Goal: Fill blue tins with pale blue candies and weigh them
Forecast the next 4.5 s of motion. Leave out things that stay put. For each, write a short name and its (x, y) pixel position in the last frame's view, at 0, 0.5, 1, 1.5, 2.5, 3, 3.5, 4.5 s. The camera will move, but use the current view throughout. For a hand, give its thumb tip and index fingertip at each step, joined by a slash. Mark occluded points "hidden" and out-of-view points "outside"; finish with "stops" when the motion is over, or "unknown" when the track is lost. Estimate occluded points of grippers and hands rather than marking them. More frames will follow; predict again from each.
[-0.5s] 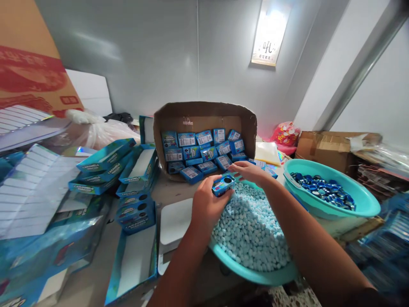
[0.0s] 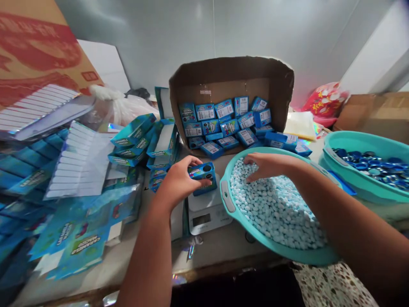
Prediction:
blue candy tin: (203, 177) (203, 186) stops
left hand: (208, 182)/(201, 167) (198, 177)/(188, 167) (188, 173)/(186, 173) (190, 170)/(188, 163) (197, 174)/(196, 179) (202, 178)/(204, 174) (192, 170)/(195, 158) (200, 171)/(201, 175)
right hand: (248, 180)/(244, 164) (255, 175)/(252, 173) (254, 169)/(254, 169) (252, 171)/(253, 171) (214, 172)/(208, 175) (242, 179)/(245, 174) unknown

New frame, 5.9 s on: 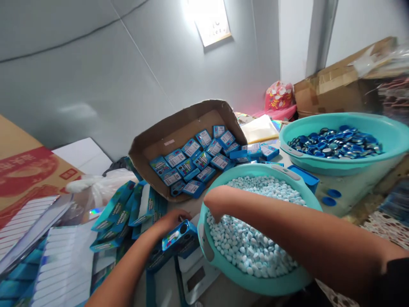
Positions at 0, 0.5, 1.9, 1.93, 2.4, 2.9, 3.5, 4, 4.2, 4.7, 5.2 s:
pale blue candy: hidden hidden hidden hidden hidden hidden hidden (207, 211) (192, 213) (181, 221) hidden
left hand: (188, 225)/(191, 222) (169, 236)/(171, 236) (173, 241)/(174, 231) (172, 241)/(173, 231) (165, 243)/(166, 235) (167, 243)/(170, 235) (170, 243)/(174, 236) (171, 242)/(175, 236) (173, 242)/(177, 235) (158, 242)/(160, 234) (152, 243)/(145, 233)
right hand: (222, 225)/(215, 215) (210, 210)/(207, 213) (221, 212)/(219, 215) (220, 211)/(219, 215) (184, 220)/(180, 222) (208, 212)/(205, 211) (221, 215)/(221, 215) (210, 212)/(210, 215) (194, 213)/(195, 216) (182, 222)/(181, 225) (185, 223)/(181, 228)

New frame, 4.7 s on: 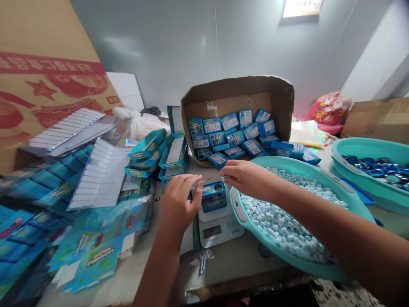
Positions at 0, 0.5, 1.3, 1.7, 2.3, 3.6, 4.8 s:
left hand: (200, 185)/(203, 179) (196, 183)/(193, 172) (202, 185)/(202, 178) (204, 187)/(206, 180) (205, 187)/(207, 181) (208, 188)/(209, 182) (215, 202)/(208, 175)
right hand: (224, 179)/(220, 181) (225, 181)/(218, 184) (227, 182)/(220, 186) (225, 186)/(223, 189) (226, 188)/(224, 190) (227, 189)/(226, 188) (248, 199)/(246, 188)

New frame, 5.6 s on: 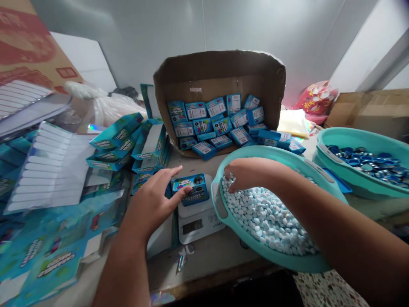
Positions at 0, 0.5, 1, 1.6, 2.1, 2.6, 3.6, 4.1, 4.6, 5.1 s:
left hand: (190, 189)/(183, 169) (188, 190)/(184, 173) (190, 191)/(189, 177) (191, 191)/(190, 178) (192, 191)/(190, 177) (192, 191)/(190, 177) (192, 191)/(190, 178) (192, 191)/(190, 178) (188, 188)/(186, 173) (166, 180)/(161, 164)

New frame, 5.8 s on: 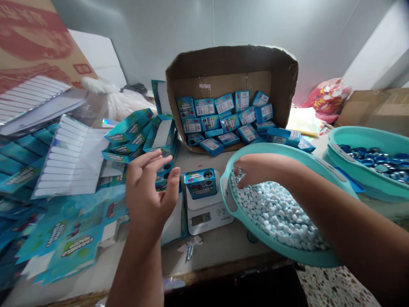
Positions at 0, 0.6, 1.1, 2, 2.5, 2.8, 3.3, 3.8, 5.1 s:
blue candy tin: (201, 183) (201, 183) (201, 183) (201, 183) (201, 183) (201, 183) (201, 183) (201, 183) (243, 165)
left hand: (176, 171)/(173, 157) (177, 171)/(175, 159) (179, 171)/(176, 160) (170, 175)/(163, 158) (170, 177)/(159, 160) (173, 175)/(165, 158) (163, 172)/(156, 157) (173, 169)/(174, 167) (225, 169)/(240, 158)
right hand: (240, 188)/(238, 177) (240, 188)/(238, 177) (240, 187)/(238, 177) (240, 188)/(239, 176) (239, 188)/(239, 177) (239, 188)/(240, 177) (241, 186)/(240, 181) (241, 186)/(240, 182) (253, 161)/(250, 154)

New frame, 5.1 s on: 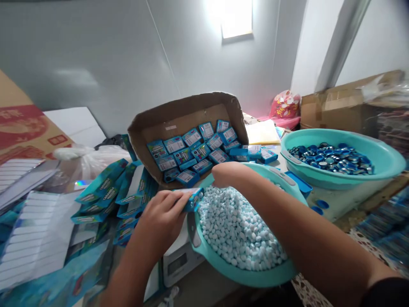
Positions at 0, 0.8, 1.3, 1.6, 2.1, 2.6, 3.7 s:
blue candy tin: (194, 200) (170, 218) (165, 224) stops
left hand: (183, 207)/(192, 194) (168, 221)/(165, 213) (152, 213)/(158, 205) (152, 215)/(165, 209) (168, 216)/(169, 203) (109, 215)/(106, 209) (88, 225)/(100, 218)
right hand: (216, 188)/(216, 181) (211, 197)/(215, 192) (216, 213)/(213, 202) (220, 211)/(215, 204) (220, 210)/(213, 208) (223, 206)/(217, 209) (219, 215)/(215, 210)

